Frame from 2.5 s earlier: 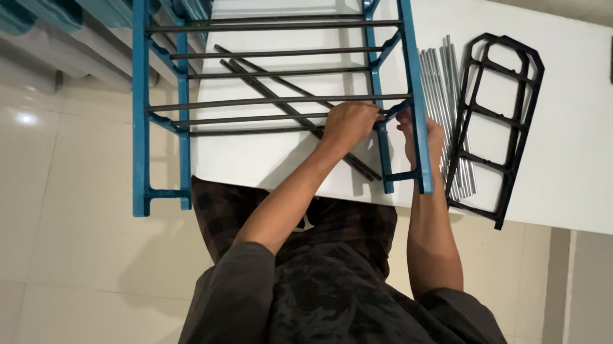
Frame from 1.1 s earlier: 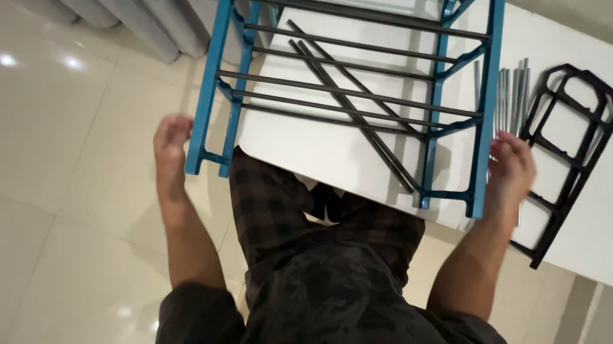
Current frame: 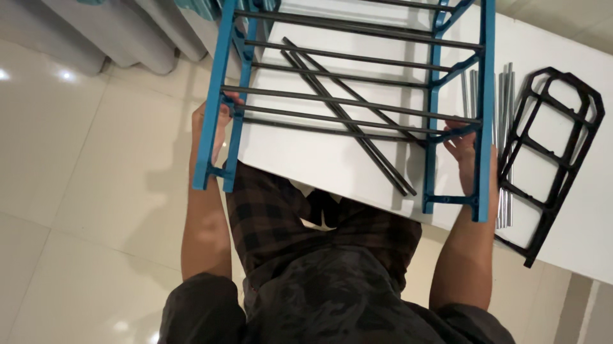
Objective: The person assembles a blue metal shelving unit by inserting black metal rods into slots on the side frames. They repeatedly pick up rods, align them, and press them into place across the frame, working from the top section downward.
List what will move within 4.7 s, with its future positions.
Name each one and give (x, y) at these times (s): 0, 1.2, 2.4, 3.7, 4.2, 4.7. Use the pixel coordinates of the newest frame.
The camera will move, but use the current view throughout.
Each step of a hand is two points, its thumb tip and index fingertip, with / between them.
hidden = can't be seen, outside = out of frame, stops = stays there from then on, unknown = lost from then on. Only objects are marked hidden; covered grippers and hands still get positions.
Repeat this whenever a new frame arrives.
blue shelving rack: (350, 86) (357, 91) (359, 104) stops
black metal rod: (344, 123) (328, 132) (342, 200) (344, 196) (344, 196) (342, 191)
left hand: (228, 106)/(233, 101) (231, 108)/(236, 100) (206, 155)/(238, 164) (206, 152)/(232, 172) stops
right hand: (474, 127)/(459, 123) (362, 187)/(368, 179) (358, 207)/(357, 198) (359, 203)/(359, 195) (359, 203)/(358, 196) (357, 195)/(357, 187)

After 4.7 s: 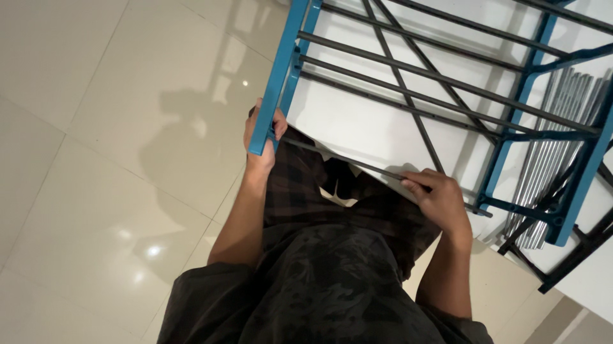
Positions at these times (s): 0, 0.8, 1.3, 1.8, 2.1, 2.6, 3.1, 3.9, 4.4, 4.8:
blue shelving rack: (429, 83) (436, 80) (430, 80) (428, 82) (414, 76) (397, 74) (396, 76) (394, 81) (390, 78) (398, 81)
black metal rod: (383, 173) (386, 165) (377, 163) (378, 165) (373, 159) (372, 158) (369, 160) (371, 163) (367, 161) (373, 162)
left hand: (256, 101)/(276, 129) (253, 97)/(275, 123) (248, 98)/(273, 120) (384, 185)/(379, 182) (450, 188)/(457, 175) (465, 185)/(484, 178) (478, 184)/(483, 178) (473, 186)/(473, 177) (472, 185)/(468, 182) (450, 185)/(461, 175)
right hand: (401, 182)/(402, 173) (407, 172)/(400, 163) (399, 173)/(395, 162) (406, 177)/(411, 168) (479, 199)/(487, 197) (493, 186)/(506, 178) (496, 188)/(507, 181) (494, 192)/(505, 185) stops

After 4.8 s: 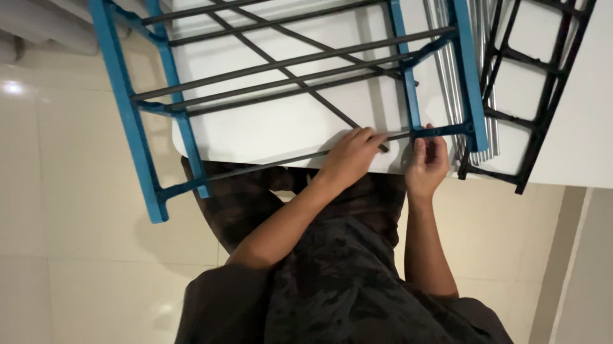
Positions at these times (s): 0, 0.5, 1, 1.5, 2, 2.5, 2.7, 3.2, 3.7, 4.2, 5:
blue shelving rack: (292, 75) (290, 68) (292, 56) (293, 54) (299, 65) (286, 73) (288, 70) (286, 75) (283, 74) (285, 74) (293, 72)
black metal rod: (308, 157) (300, 154) (300, 153) (300, 153) (299, 153) (288, 156) stops
black metal rod: (298, 82) (298, 82) (288, 78) (296, 118) (355, 206) (333, 190) (323, 182) (306, 179) (304, 176) (298, 159) (293, 156)
left hand: (377, 149)/(383, 135) (291, 160)/(288, 151) (284, 158)/(286, 151) (283, 157)/(286, 151) (284, 158)/(287, 152) (258, 169)/(258, 163) (203, 190)/(202, 187) (170, 178)/(159, 163) (170, 174)/(166, 163) (170, 170)/(171, 165) (171, 166)/(169, 161)
right hand: (420, 138)/(430, 128) (363, 133)/(364, 128) (333, 150)/(330, 128) (354, 165)/(346, 149) (412, 223)/(417, 220) (393, 204)/(392, 204) (379, 197)/(374, 190) (352, 191)/(344, 177) (348, 187)/(339, 174) (341, 165)/(337, 153) (342, 150)/(323, 148)

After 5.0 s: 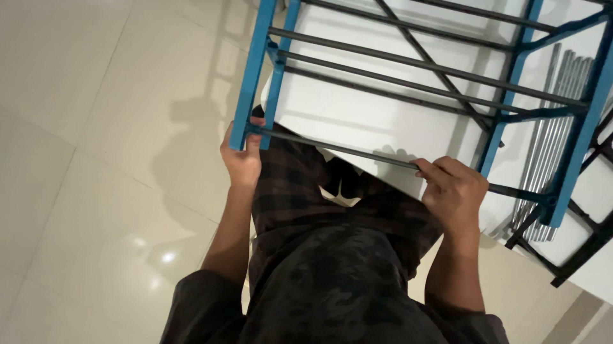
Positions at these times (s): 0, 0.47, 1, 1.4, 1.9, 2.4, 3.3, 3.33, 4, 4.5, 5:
blue shelving rack: (412, 78) (400, 74) (393, 72) (391, 73) (392, 75) (389, 75) (393, 75) (393, 75) (387, 71) stops
black metal rod: (381, 159) (385, 161) (396, 160) (387, 160) (387, 163) (381, 162) (383, 157) stops
black metal rod: (436, 69) (436, 69) (436, 69) (436, 69) (436, 69) (436, 69) (431, 61) (430, 59) (471, 124) (544, 221) outside
black plastic side frame: (584, 193) (584, 193) (584, 193) (584, 193) (584, 193) (584, 193) (584, 193) (584, 193) outside (598, 225) (598, 225)
left hand: (258, 127)/(257, 121) (262, 144)/(236, 143) (415, 188)/(422, 183) (477, 180)/(501, 167) (473, 182)/(491, 170) (470, 181)/(491, 170) (359, 186)/(371, 181) (355, 182)/(366, 176) (359, 158)/(368, 154) (360, 154)/(370, 151) (361, 153)/(371, 148)
right hand: (432, 170)/(416, 162) (416, 170)/(416, 160) (512, 198)/(534, 194) (502, 184)/(520, 171) (503, 183)/(516, 171) (497, 181)/(507, 170) (498, 140)/(503, 130) (496, 140)/(499, 129) (511, 203)/(519, 200) (594, 326)/(582, 311) outside

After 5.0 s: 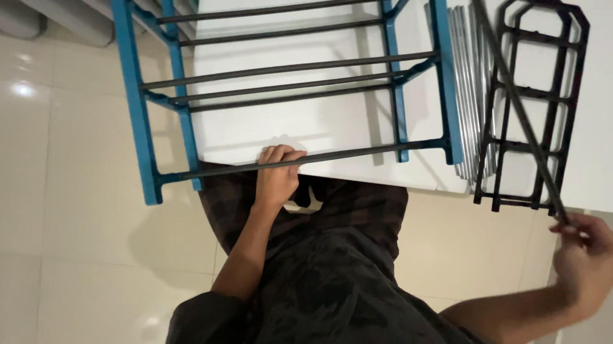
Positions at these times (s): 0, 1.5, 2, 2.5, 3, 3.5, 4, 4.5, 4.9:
black metal rod: (519, 110) (261, 186) (258, 185) (262, 179) (257, 169) (261, 157) (278, 156) (317, 144) (329, 143)
left hand: (297, 162)/(303, 155) (197, 186)/(212, 178) (145, 189)/(142, 167) (156, 182)/(147, 164) (158, 180)/(148, 162) (161, 178)/(151, 162) (214, 175)/(217, 166) (418, 158)/(437, 136) (421, 148)/(438, 127)
right hand: (568, 228)/(563, 222) (355, 191)/(343, 173) (358, 188)/(347, 171) (358, 178)/(347, 163) (363, 157)/(345, 153) (373, 148)/(338, 139) (375, 158)/(379, 142) (452, 152)/(468, 127) (451, 149)/(465, 126)

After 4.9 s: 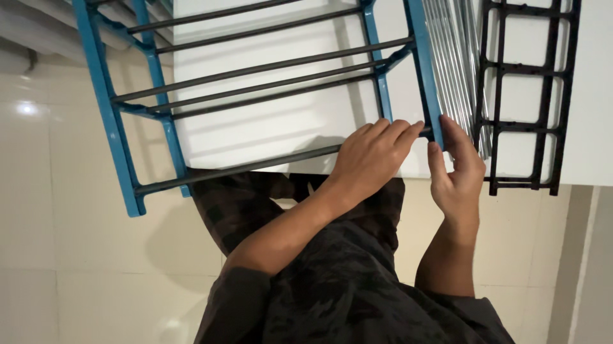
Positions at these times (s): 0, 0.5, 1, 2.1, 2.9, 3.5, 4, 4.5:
blue shelving rack: (268, 78) (266, 79) (262, 79) (276, 72) (298, 64) (329, 83) (331, 94) (324, 87)
black metal rod: (284, 160) (281, 163) (261, 183) stops
left hand: (401, 145)/(416, 122) (405, 145)/(418, 124) (379, 150)/(384, 124) (150, 150)/(110, 116) (158, 155)/(156, 135) (161, 173)/(149, 144) (193, 161)/(173, 144) (199, 156)/(185, 146)
right hand: (433, 143)/(447, 118) (430, 143)/(444, 118) (420, 144)/(439, 116) (420, 115)/(424, 82) (468, 130)/(455, 128) (504, 163)/(500, 156) (452, 160)/(461, 156) (432, 164)/(439, 159)

